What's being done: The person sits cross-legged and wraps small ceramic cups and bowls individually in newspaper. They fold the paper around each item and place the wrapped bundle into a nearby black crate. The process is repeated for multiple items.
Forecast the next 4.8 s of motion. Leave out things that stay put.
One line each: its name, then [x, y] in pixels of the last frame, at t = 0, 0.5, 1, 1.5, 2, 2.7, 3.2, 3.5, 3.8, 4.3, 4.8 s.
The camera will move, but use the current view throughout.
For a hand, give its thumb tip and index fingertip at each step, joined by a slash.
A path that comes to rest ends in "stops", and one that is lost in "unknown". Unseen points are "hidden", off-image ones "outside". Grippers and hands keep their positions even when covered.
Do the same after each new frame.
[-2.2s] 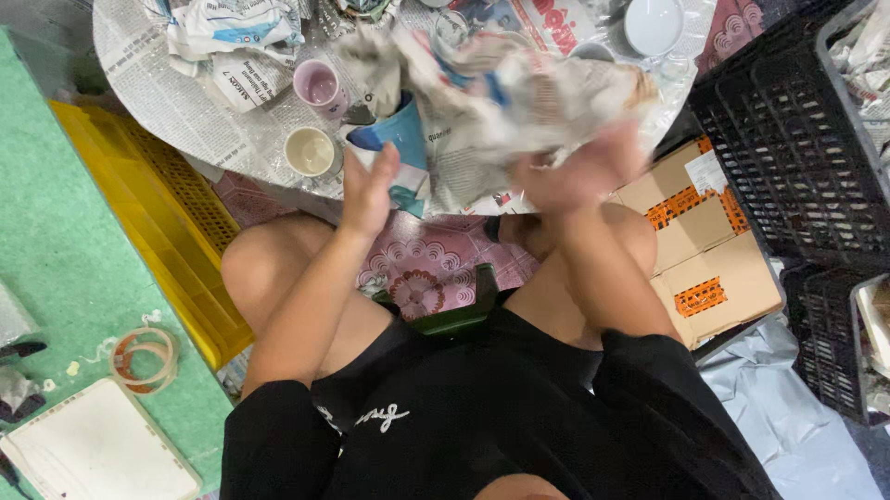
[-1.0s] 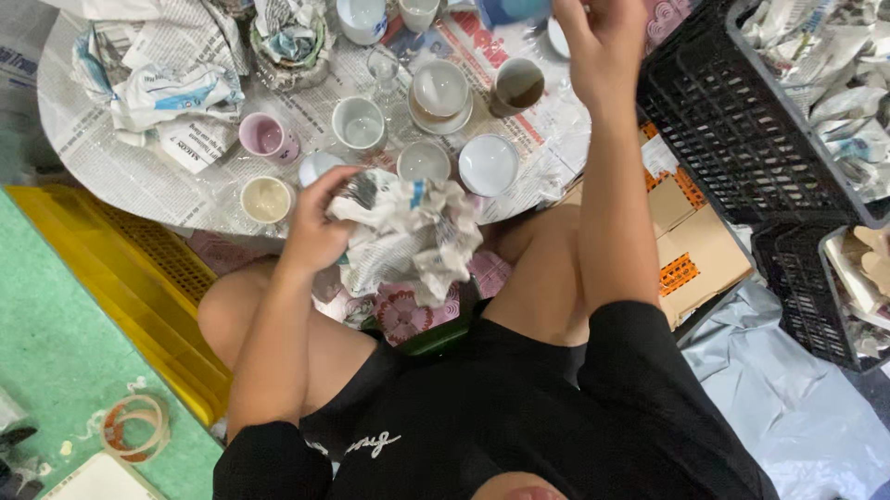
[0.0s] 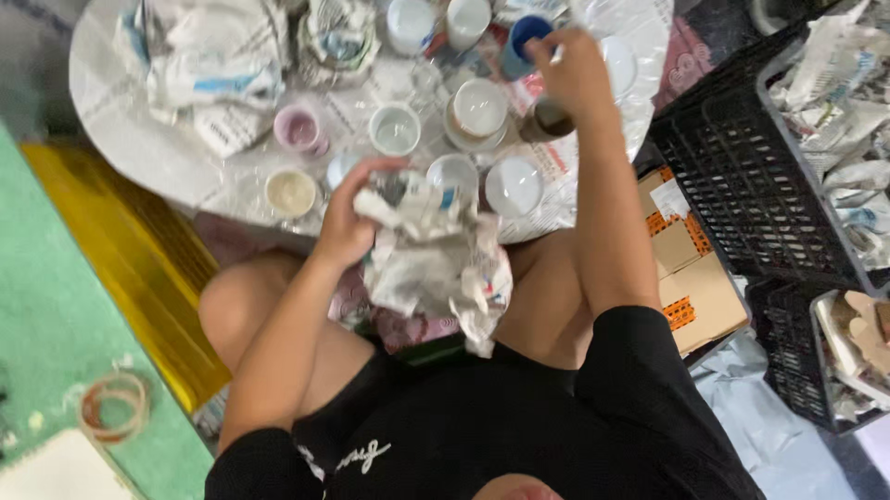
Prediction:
newspaper sheet with red masthead: [434, 257] [408, 198] [409, 215] [389, 237] [407, 256] [382, 228] [404, 297] [450, 285] [519, 331] [470, 327] [399, 283]
left hand: [382, 215]/[398, 168] [371, 184]/[352, 137] [370, 217]/[380, 175] [278, 162]/[261, 140] [344, 175]/[319, 158] [249, 150]/[247, 143] [326, 207]/[307, 199] [392, 206]/[377, 195] [496, 222]/[479, 213] [386, 245]/[375, 218] [179, 188]/[171, 208]
right hand: [534, 38]/[546, 39] [454, 187]/[469, 122] [453, 197]/[444, 168] [467, 186]/[467, 176] [467, 209]/[474, 202] [512, 193]/[522, 185] [464, 262]/[436, 212] [675, 124]/[661, 81] [647, 294]/[588, 219] [519, 289]/[510, 278] [511, 231]/[503, 231]

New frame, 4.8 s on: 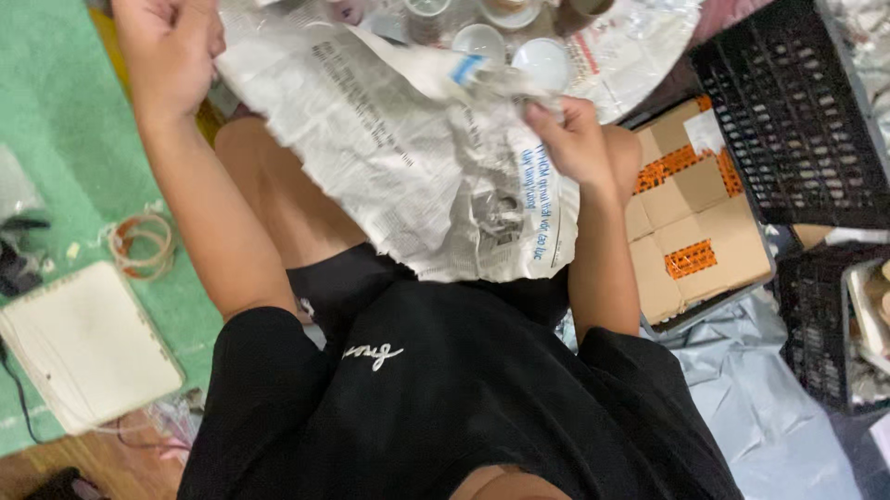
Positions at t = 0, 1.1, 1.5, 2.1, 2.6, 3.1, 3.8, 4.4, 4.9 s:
newspaper sheet with red masthead: [410, 146] [448, 178] [427, 142] [418, 112] [318, 138] [275, 199] [306, 182] [293, 199] [314, 193]
left hand: outside/[196, 13] [356, 147]/[358, 139] [306, 100]/[324, 84] [330, 90]/[333, 87] [224, 149]/[227, 141] [210, 211]/[131, 205] [333, 166]/[289, 115] [283, 158]/[231, 124] [262, 178]/[304, 156]
right hand: [531, 113]/[523, 114] [529, 119]/[537, 122] [525, 108]/[532, 118] [498, 143]/[520, 89] [422, 145]/[415, 136] [342, 170]/[340, 148] outside [282, 151]/[271, 89] [312, 127]/[304, 100]

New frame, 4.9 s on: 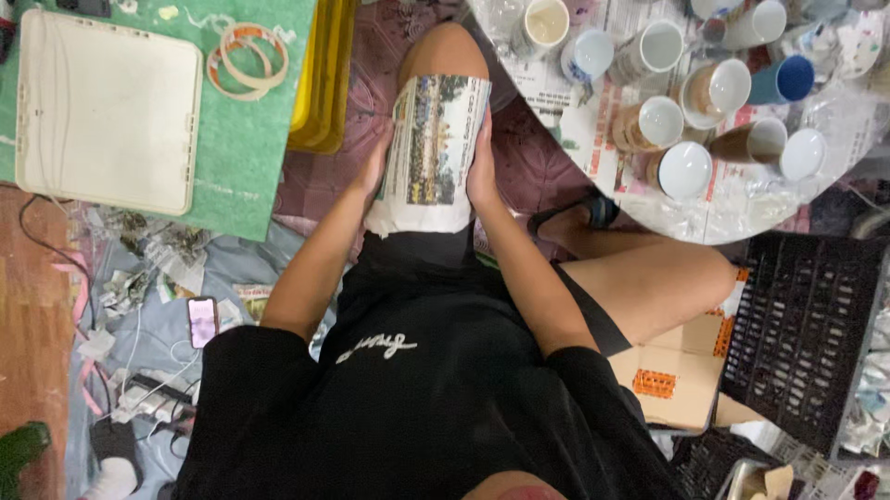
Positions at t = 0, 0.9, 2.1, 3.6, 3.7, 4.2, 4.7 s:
newspaper sheet with red masthead: [431, 153] [447, 179] [424, 201] [429, 181] [427, 182] [424, 171] [449, 153]
left hand: [397, 108]/[439, 115] [472, 108]/[467, 83] [413, 163]/[401, 136] [353, 153]/[368, 150] [347, 155]/[367, 155] [362, 136]/[359, 119] [428, 146]/[416, 93]
right hand: [487, 105]/[484, 74] [520, 142]/[519, 126] [476, 82]/[474, 74] [497, 134]/[486, 136] [495, 134]/[483, 142] [482, 133]/[481, 128] [488, 113]/[510, 73]

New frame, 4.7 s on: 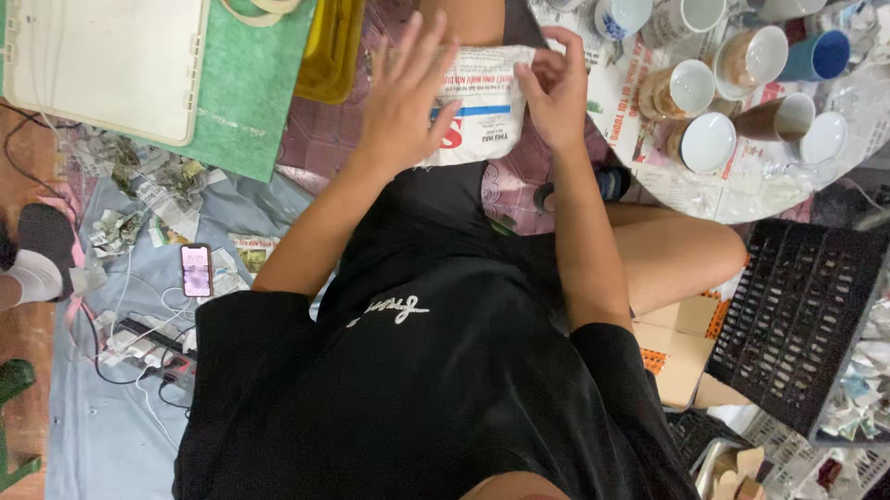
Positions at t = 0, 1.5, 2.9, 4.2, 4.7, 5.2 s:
newspaper sheet with red masthead: [470, 106] [451, 96] [591, 205] [615, 138] [587, 156] [568, 167]
left hand: [449, 96]/[443, 33] [428, 85]/[396, 26] [544, 135]/[543, 139] [583, 89]/[598, 76] [558, 102]/[574, 111] [563, 128]/[572, 118]
right hand: [514, 66]/[543, 21] [490, 55]/[503, 18] [683, 200]/[692, 190] [649, 130]/[661, 119] [640, 162]/[634, 156] [636, 155]/[644, 136]

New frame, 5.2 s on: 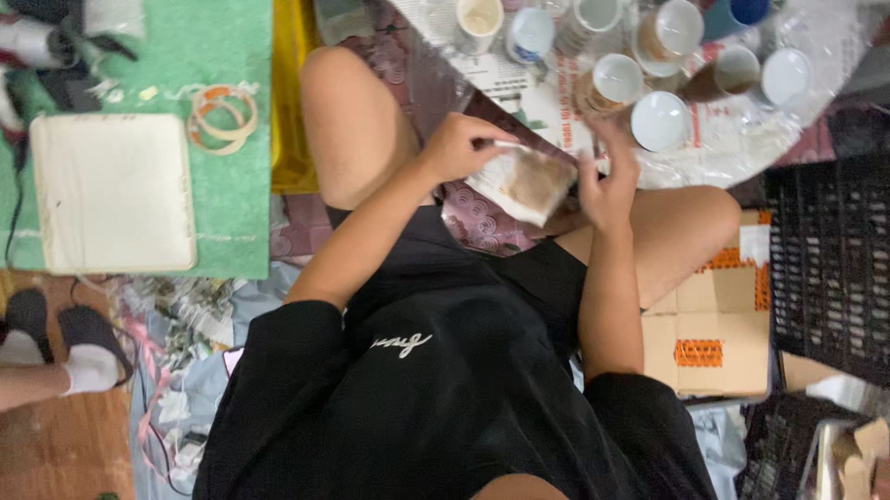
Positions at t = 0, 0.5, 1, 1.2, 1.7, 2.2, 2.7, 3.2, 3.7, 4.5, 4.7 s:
newspaper sheet with red masthead: [526, 181] [518, 185] [507, 158] [513, 136] [521, 150] [531, 153] [528, 155] [526, 149] [528, 161] [522, 150] [529, 150]
left hand: [508, 147]/[513, 136] [512, 143]/[515, 138] [509, 121]/[508, 104] [506, 113]/[505, 75] [510, 134]/[516, 116] [511, 138]/[521, 114] [495, 144]/[524, 145] [522, 157]/[529, 135] [530, 169]/[521, 162] [513, 154]/[520, 136] [514, 155]/[522, 143]
right hand: [583, 150]/[582, 131] [540, 158]/[540, 145] [533, 153]/[537, 147] [532, 141]/[535, 127] [547, 145]/[553, 133] [556, 141]/[558, 125] [565, 145]/[558, 133] [546, 157]/[556, 135] [565, 151]/[559, 149] [530, 156]/[536, 144] [536, 161]/[541, 146]

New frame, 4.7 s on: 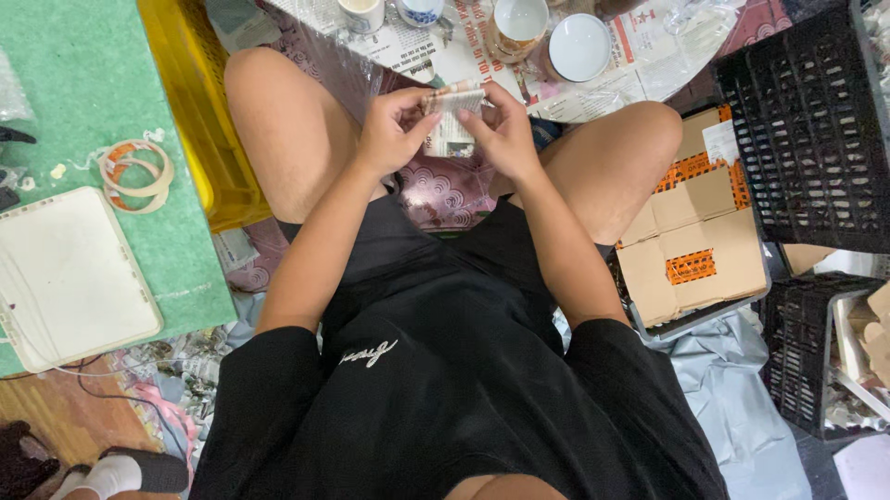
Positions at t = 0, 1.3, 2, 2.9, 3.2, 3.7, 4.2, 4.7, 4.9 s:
newspaper sheet with red masthead: [452, 106] [455, 111] [490, 142] hidden hidden hidden hidden hidden hidden
left hand: [438, 116]/[442, 100] [434, 103]/[438, 93] [477, 150]/[477, 138] [633, 237]/[671, 215] [631, 223]/[669, 201] [589, 93]/[625, 64] outside [439, 3]/outside [426, 9]/outside
right hand: [463, 114]/[464, 98] [468, 111]/[465, 91] [507, 141]/[507, 125] outside [881, 113]/[866, 131] [882, 27]/outside outside outside outside

